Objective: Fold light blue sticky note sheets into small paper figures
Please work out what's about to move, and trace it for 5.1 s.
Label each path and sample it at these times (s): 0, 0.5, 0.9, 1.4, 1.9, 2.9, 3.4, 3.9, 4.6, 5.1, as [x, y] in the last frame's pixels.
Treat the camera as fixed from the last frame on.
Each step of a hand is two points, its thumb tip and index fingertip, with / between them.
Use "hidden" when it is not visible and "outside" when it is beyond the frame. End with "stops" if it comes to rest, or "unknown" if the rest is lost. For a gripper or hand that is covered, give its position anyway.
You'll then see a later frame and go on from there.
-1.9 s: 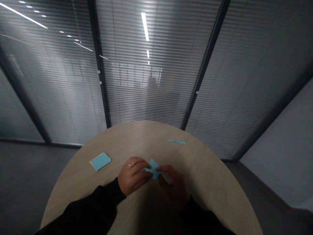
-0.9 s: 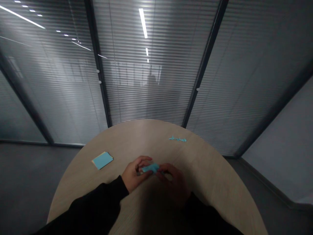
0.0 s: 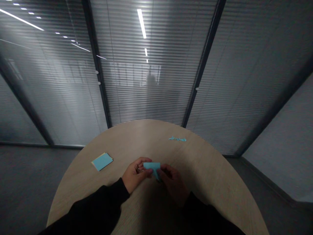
light blue sticky note sheet: [153, 168] [154, 168] [154, 169] [154, 169] [154, 169] [153, 170] [154, 174] [155, 178] stops
left hand: [152, 168]/[151, 162] [150, 166]/[148, 161] [149, 163]/[150, 168] [153, 171]/[153, 164] [152, 168]/[149, 170] [151, 166]/[148, 161] [158, 172]/[155, 173] [155, 170]/[155, 171] stops
right hand: [157, 169]/[156, 172] [163, 170]/[157, 166] [159, 169]/[161, 171] [159, 169]/[161, 162] [159, 167]/[159, 162] [159, 169]/[159, 174] [156, 170]/[156, 171] stops

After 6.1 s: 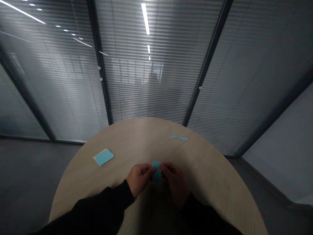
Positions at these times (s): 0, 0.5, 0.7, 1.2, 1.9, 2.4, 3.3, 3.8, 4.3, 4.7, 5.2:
light blue sticky note sheet: [156, 171] [156, 168] [155, 165] [152, 167] [153, 172] [153, 174] [156, 166] [158, 163] [156, 166] [155, 167] [153, 167]
left hand: [157, 167]/[156, 175] [154, 166]/[152, 175] [153, 165]/[151, 172] [151, 162]/[151, 168] [152, 162]/[153, 168] [153, 163]/[155, 167] [153, 163]/[150, 172] [154, 165]/[155, 163] [156, 168]/[154, 159] [155, 168]/[153, 155] [155, 167]/[153, 163]
right hand: [159, 165]/[158, 169] [159, 163]/[159, 169] [157, 166]/[157, 173] [154, 170]/[154, 175] [153, 169]/[155, 177] [154, 168]/[154, 176] [157, 166]/[156, 174] [154, 168]/[157, 175] [153, 173]/[156, 176] [152, 173]/[157, 179] [152, 173]/[157, 179]

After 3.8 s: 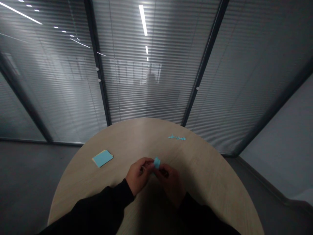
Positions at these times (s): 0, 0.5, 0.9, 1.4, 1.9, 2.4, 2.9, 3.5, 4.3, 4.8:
light blue sticky note sheet: [156, 163] [155, 166] [154, 167] [152, 167] [155, 165] [154, 163] [154, 165] [154, 168] stops
left hand: [153, 165]/[154, 163] [155, 168]/[153, 159] [154, 168]/[152, 156] [154, 167]/[152, 164] [151, 163]/[150, 161] [149, 169]/[151, 161] [154, 167]/[150, 161] [153, 167]/[151, 162] [153, 166]/[150, 164] [153, 168]/[154, 165]
right hand: [153, 169]/[156, 175] [152, 173]/[155, 176] [151, 173]/[156, 179] [151, 173]/[156, 179] [160, 163]/[162, 156] [161, 168]/[155, 162] [158, 166]/[159, 167] [158, 167]/[159, 161] stops

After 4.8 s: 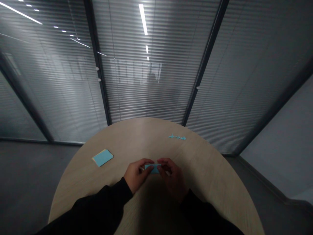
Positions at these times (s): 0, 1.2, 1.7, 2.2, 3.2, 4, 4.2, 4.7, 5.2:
light blue sticky note sheet: [154, 168] [154, 168] [154, 167] [155, 166] [149, 171] [144, 177] [148, 171] stops
left hand: [153, 167]/[154, 164] [153, 167]/[153, 166] [153, 164]/[151, 167] [153, 164]/[151, 167] [156, 168]/[155, 170] [147, 157]/[146, 160] [145, 155]/[147, 156] [154, 166]/[153, 171] [155, 171]/[154, 171]
right hand: [158, 166]/[158, 162] [158, 164]/[158, 169] [158, 164]/[157, 168] [156, 165]/[157, 172] [150, 173]/[147, 177] [146, 180]/[148, 188] [149, 174]/[149, 182] stops

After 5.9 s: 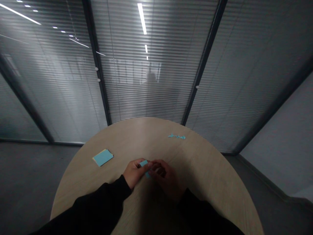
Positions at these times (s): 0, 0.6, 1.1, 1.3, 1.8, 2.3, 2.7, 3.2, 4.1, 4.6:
light blue sticky note sheet: [145, 167] [145, 164] [153, 163] [155, 164] [154, 166] [157, 163] [158, 164] [156, 163] [155, 168] [156, 169]
left hand: [152, 164]/[151, 167] [145, 155]/[143, 162] [144, 154]/[145, 159] [154, 165]/[153, 170] [154, 166]/[149, 170] [151, 163]/[149, 151] [150, 170]/[156, 158] [154, 169]/[152, 164] [156, 168]/[154, 164] [155, 168]/[156, 163]
right hand: [150, 171]/[150, 165] [154, 167]/[154, 167] [158, 164]/[158, 168] [158, 163]/[158, 169] [151, 173]/[154, 162] [164, 164]/[161, 164] [166, 173]/[159, 167] [160, 168]/[160, 168] [157, 167]/[156, 170] [157, 166]/[157, 171]

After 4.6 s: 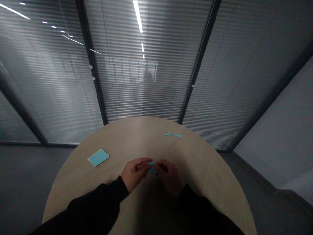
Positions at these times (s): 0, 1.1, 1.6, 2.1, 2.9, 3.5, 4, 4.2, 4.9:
light blue sticky note sheet: [152, 167] [154, 166] [155, 165] [153, 164] [152, 163] [153, 160] [155, 158] [155, 157] [152, 162]
left hand: [151, 166]/[152, 161] [150, 163]/[149, 164] [151, 162]/[151, 165] [144, 155]/[146, 165] [152, 165]/[149, 172] [153, 166]/[152, 175] [154, 167]/[151, 177] [152, 163]/[153, 168] [152, 163]/[149, 169]
right hand: [153, 165]/[153, 169] [157, 162]/[158, 165] [157, 161]/[157, 164] [157, 161]/[158, 166] [156, 162]/[158, 167] [158, 160]/[159, 166] [160, 158]/[162, 165] [159, 159]/[161, 166] [157, 162]/[159, 168]

